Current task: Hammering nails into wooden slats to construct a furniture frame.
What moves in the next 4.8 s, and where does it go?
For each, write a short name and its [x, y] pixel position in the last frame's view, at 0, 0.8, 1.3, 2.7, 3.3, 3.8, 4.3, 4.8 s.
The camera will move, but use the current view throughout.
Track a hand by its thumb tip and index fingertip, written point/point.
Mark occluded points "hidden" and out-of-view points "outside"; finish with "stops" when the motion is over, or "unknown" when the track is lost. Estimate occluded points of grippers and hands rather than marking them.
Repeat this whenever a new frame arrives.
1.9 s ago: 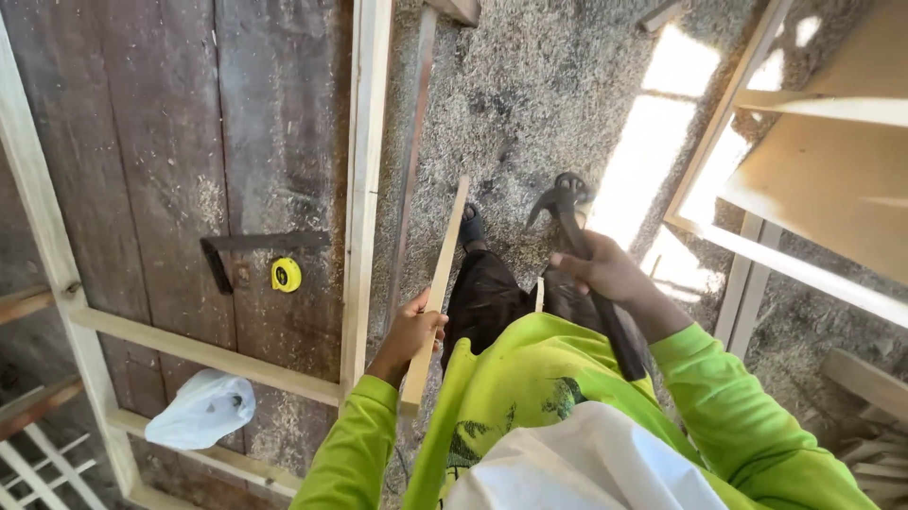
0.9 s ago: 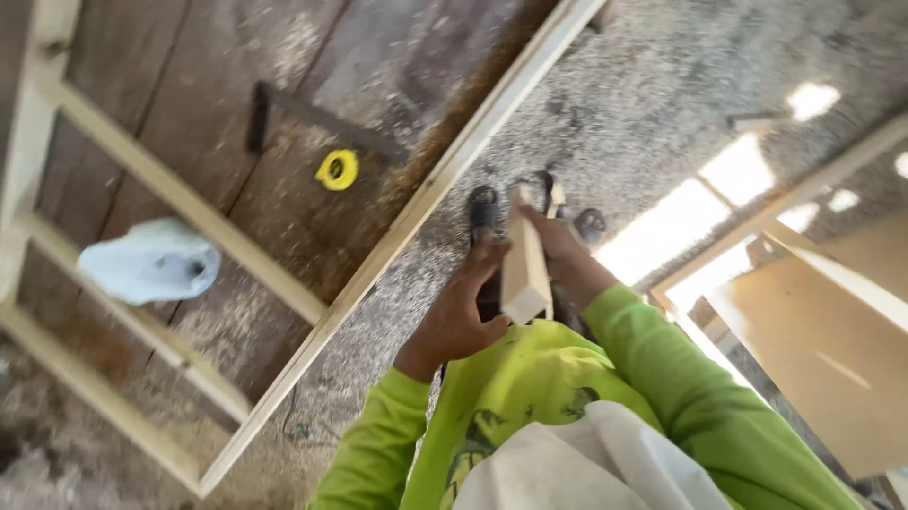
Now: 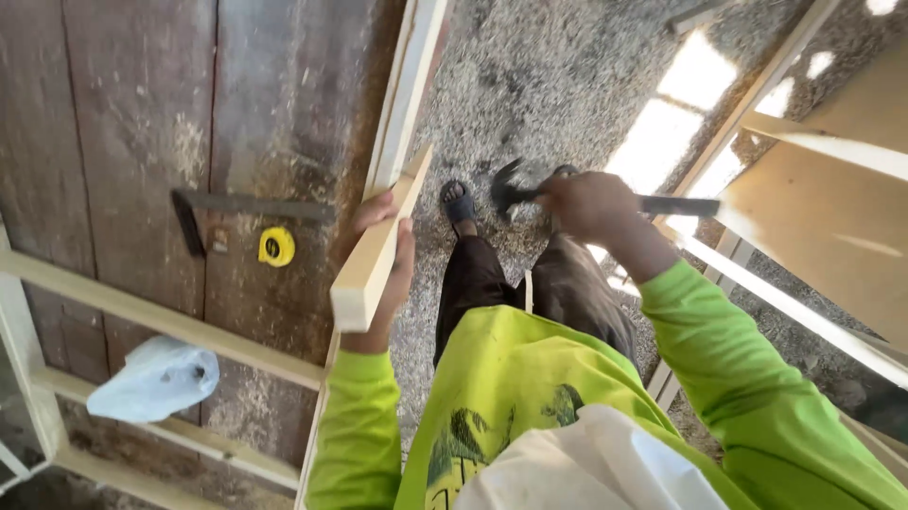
black claw hammer: [589, 200] [496, 145] [499, 169] [500, 187] [509, 186] [501, 204] [499, 209] [497, 219]
short pale wooden slat: [386, 234] [364, 232] [355, 224] [424, 215] [416, 240] [396, 231] [386, 225] [382, 214]
thin metal nail: [392, 170] [389, 158] [387, 161] [438, 169] hidden hidden [414, 169] [415, 172]
left hand: [409, 219]/[393, 203] [389, 222]/[365, 211] [381, 211]/[359, 199] [442, 248]/[469, 242] [465, 219]/[448, 218] [452, 232]/[427, 214] [443, 235]/[434, 236] [411, 264]/[374, 221]
right hand: [531, 198]/[536, 192] [458, 184]/[483, 185] [454, 189]/[464, 186] [463, 203]/[475, 182] [506, 199]/[532, 192] [499, 217]/[531, 216] [495, 220]/[517, 219] [491, 229]/[517, 235]

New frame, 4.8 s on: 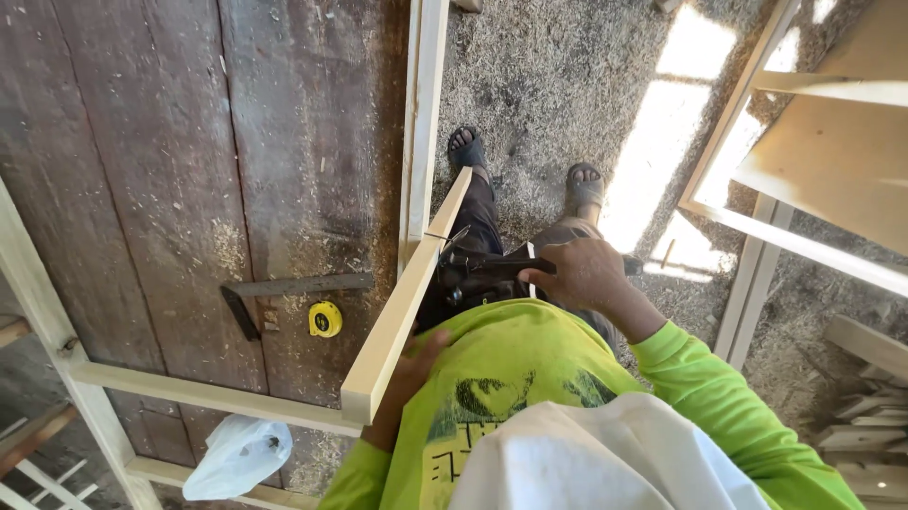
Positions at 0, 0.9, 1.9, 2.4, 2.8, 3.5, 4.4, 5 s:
black claw hammer: [525, 265] [520, 264] [520, 254] [511, 289] [553, 332] [497, 364] [501, 372] [474, 318]
short pale wooden slat: [414, 283] [395, 351] [386, 339] [384, 344] [335, 395] [155, 323] [101, 329] [101, 329]
thin metal nail: [437, 237] hidden [438, 223] [455, 220] [492, 254] hidden hidden [325, 208]
left hand: [452, 329]/[408, 292] [422, 301]/[403, 292] [420, 295]/[406, 292] [425, 295]/[410, 295] [350, 354]/[340, 336] [151, 396]/[170, 365] [369, 360]/[374, 352] [333, 218]/[314, 207]
right hand: [521, 278]/[547, 275] [521, 266]/[555, 267] [522, 269]/[550, 269] [516, 307]/[535, 307] [553, 352]/[581, 359] [508, 388]/[537, 389] [500, 384]/[513, 379] [469, 344]/[474, 309]

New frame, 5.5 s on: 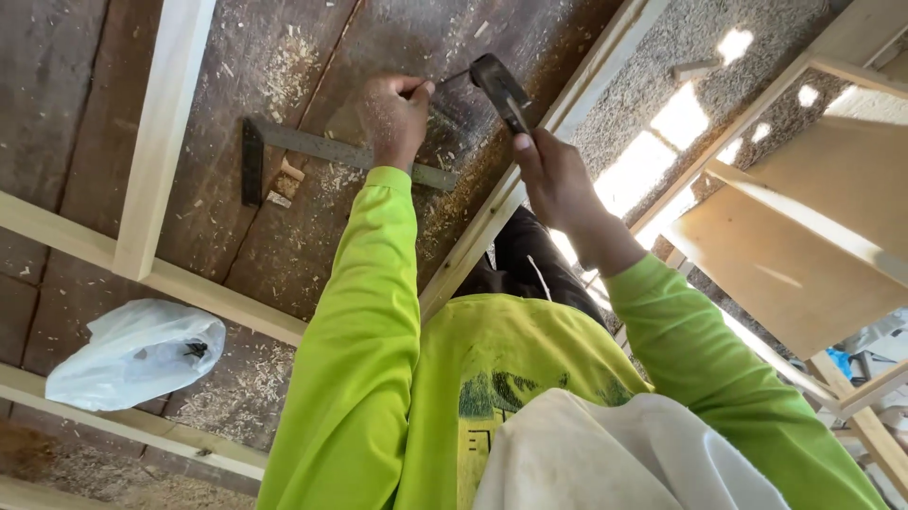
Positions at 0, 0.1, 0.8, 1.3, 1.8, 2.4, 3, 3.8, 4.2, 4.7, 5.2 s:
black claw hammer: [522, 136] [505, 129] [644, 286] [627, 338] [608, 346] [655, 324] [638, 288] [619, 259] [607, 257] [649, 270] [599, 256]
thin metal nail: [451, 78] [443, 81] [529, 107] [605, 130] [585, 149] [574, 156] [575, 157] [569, 161] [568, 161] [577, 165] [570, 172]
left hand: [428, 86]/[421, 85] [427, 83]/[421, 83] [453, 88]/[456, 81] [614, 132]/[614, 133] [590, 161]/[591, 147] [576, 161]/[579, 150] [574, 162]/[575, 152] [570, 165]/[570, 157] [574, 167]/[576, 159] [584, 168]/[581, 167] [573, 168]/[571, 172]
right hand: [524, 143]/[519, 172] [504, 130]/[508, 158] [648, 293]/[623, 313] [622, 336]/[608, 334] [601, 354]/[589, 356] [668, 325]/[638, 316] [649, 284]/[621, 281] [633, 256]/[610, 268] [619, 249]/[599, 265] [651, 265]/[622, 276] [628, 262]/[595, 272]

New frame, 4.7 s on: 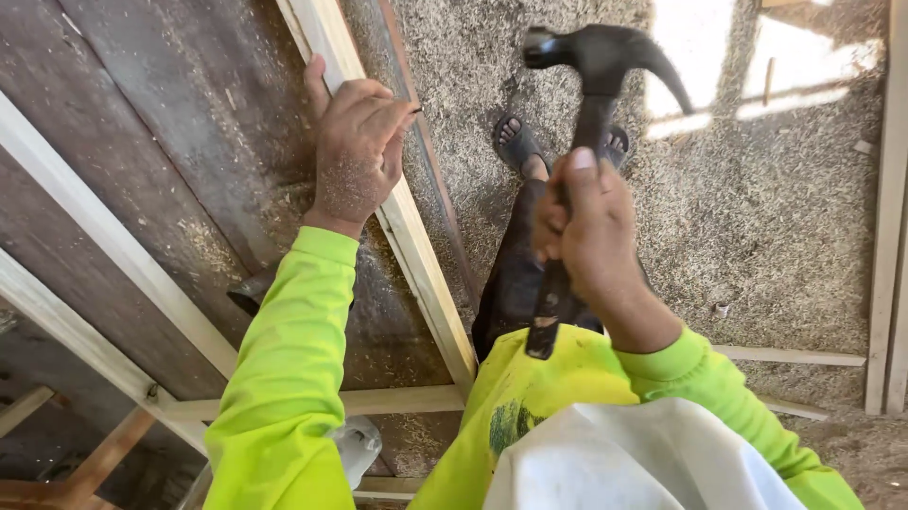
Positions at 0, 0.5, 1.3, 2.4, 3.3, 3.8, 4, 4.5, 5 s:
black claw hammer: [585, 159] [505, 197] [784, 123] [792, 56] [770, 110] [547, 222] [607, 169] [689, 144] [649, 156]
thin metal nail: [413, 112] [423, 121] [392, 131] [392, 131] [392, 131] [392, 131] [392, 131] hidden hidden
left hand: [413, 112]/[415, 112] [411, 121]/[418, 123] [406, 206]/[341, 178] [409, 199]/[345, 169] [404, 207]/[337, 174] [401, 209]/[332, 181] [403, 199]/[339, 169] [403, 208]/[344, 177] [400, 212]/[344, 180]
right hand: [577, 152]/[555, 196] [544, 174]/[526, 214] [760, 117]/[728, 124] [755, 45]/[714, 77] [690, 108]/[659, 137] [570, 137]/[542, 173] [594, 138]/[585, 174] [677, 109]/[643, 147] [656, 119]/[616, 158]

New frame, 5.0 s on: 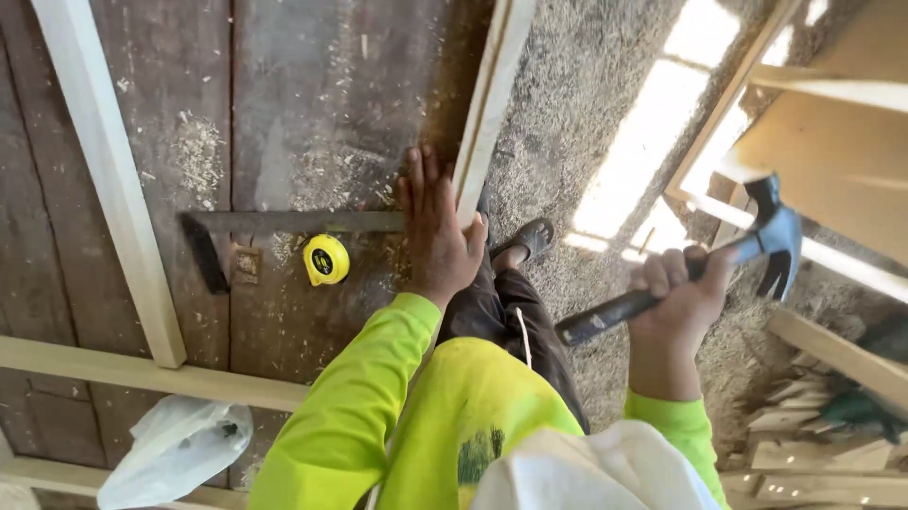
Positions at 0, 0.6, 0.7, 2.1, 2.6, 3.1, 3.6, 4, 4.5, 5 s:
black claw hammer: [695, 266] [593, 261] [558, 247] [689, 244] [438, 58] outside outside outside outside outside
short pale wooden slat: [113, 170] [113, 170] [113, 170] [125, 157] [75, 246] hidden hidden hidden [105, 86] [167, 46]
left hand: [477, 216]/[448, 164] [473, 218]/[438, 161] [473, 218]/[437, 160] [170, 112]/[115, 94] [477, 219]/[412, 170] [475, 213]/[444, 178] [476, 214]/[447, 180] [473, 200]/[423, 162] [161, 53]/[91, 30] [248, 51]/[247, 24]
right hand: [709, 245]/[673, 257] [620, 227]/[596, 254] [585, 225]/[566, 256] [676, 247]/[677, 252] [390, 86]/[364, 77] [250, 43]/[230, 39] [237, 39]/[245, 38] outside [675, 46]/[728, 58] [642, 4]/outside

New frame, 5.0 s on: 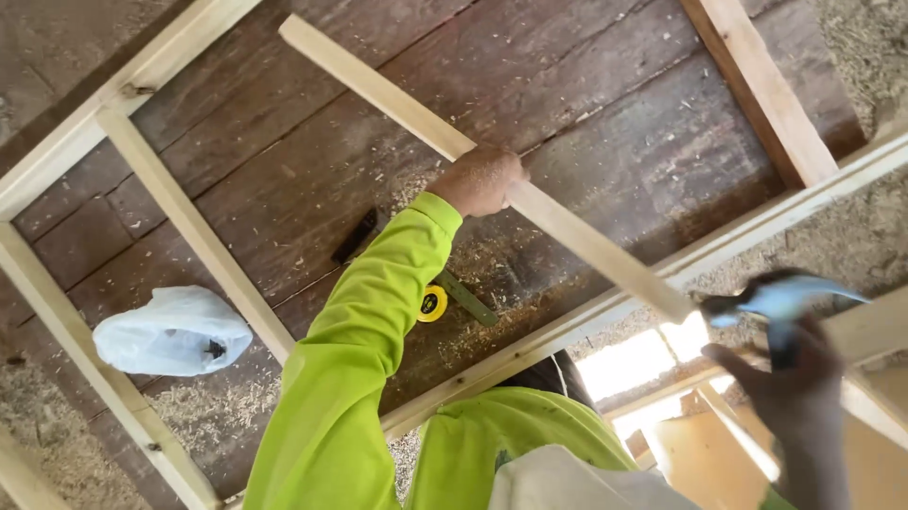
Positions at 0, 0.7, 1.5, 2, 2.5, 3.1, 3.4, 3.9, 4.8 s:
black claw hammer: [783, 354] [602, 318] [597, 288] [586, 288] [626, 310] [640, 370] [608, 377] [638, 438] [555, 415]
short pale wooden slat: [490, 173] [443, 125] [479, 170] [479, 167] [462, 134] [473, 150] [482, 159] [502, 173] [498, 176]
left hand: [510, 195]/[521, 184] [478, 188]/[463, 183] [531, 232]/[522, 249] [541, 232]/[536, 256] [531, 252]/[513, 279] [538, 286]/[558, 275] [541, 288]/[563, 279] [557, 305]/[589, 308] [545, 287]/[568, 281]
right hand: [712, 352]/[754, 349] [570, 323]/[586, 320] [572, 299]/[590, 299] [569, 303]/[589, 300] [604, 317]/[621, 316] [626, 360]/[638, 350] [593, 372]/[609, 350] [642, 436]/[622, 431] [536, 402]/[551, 385]

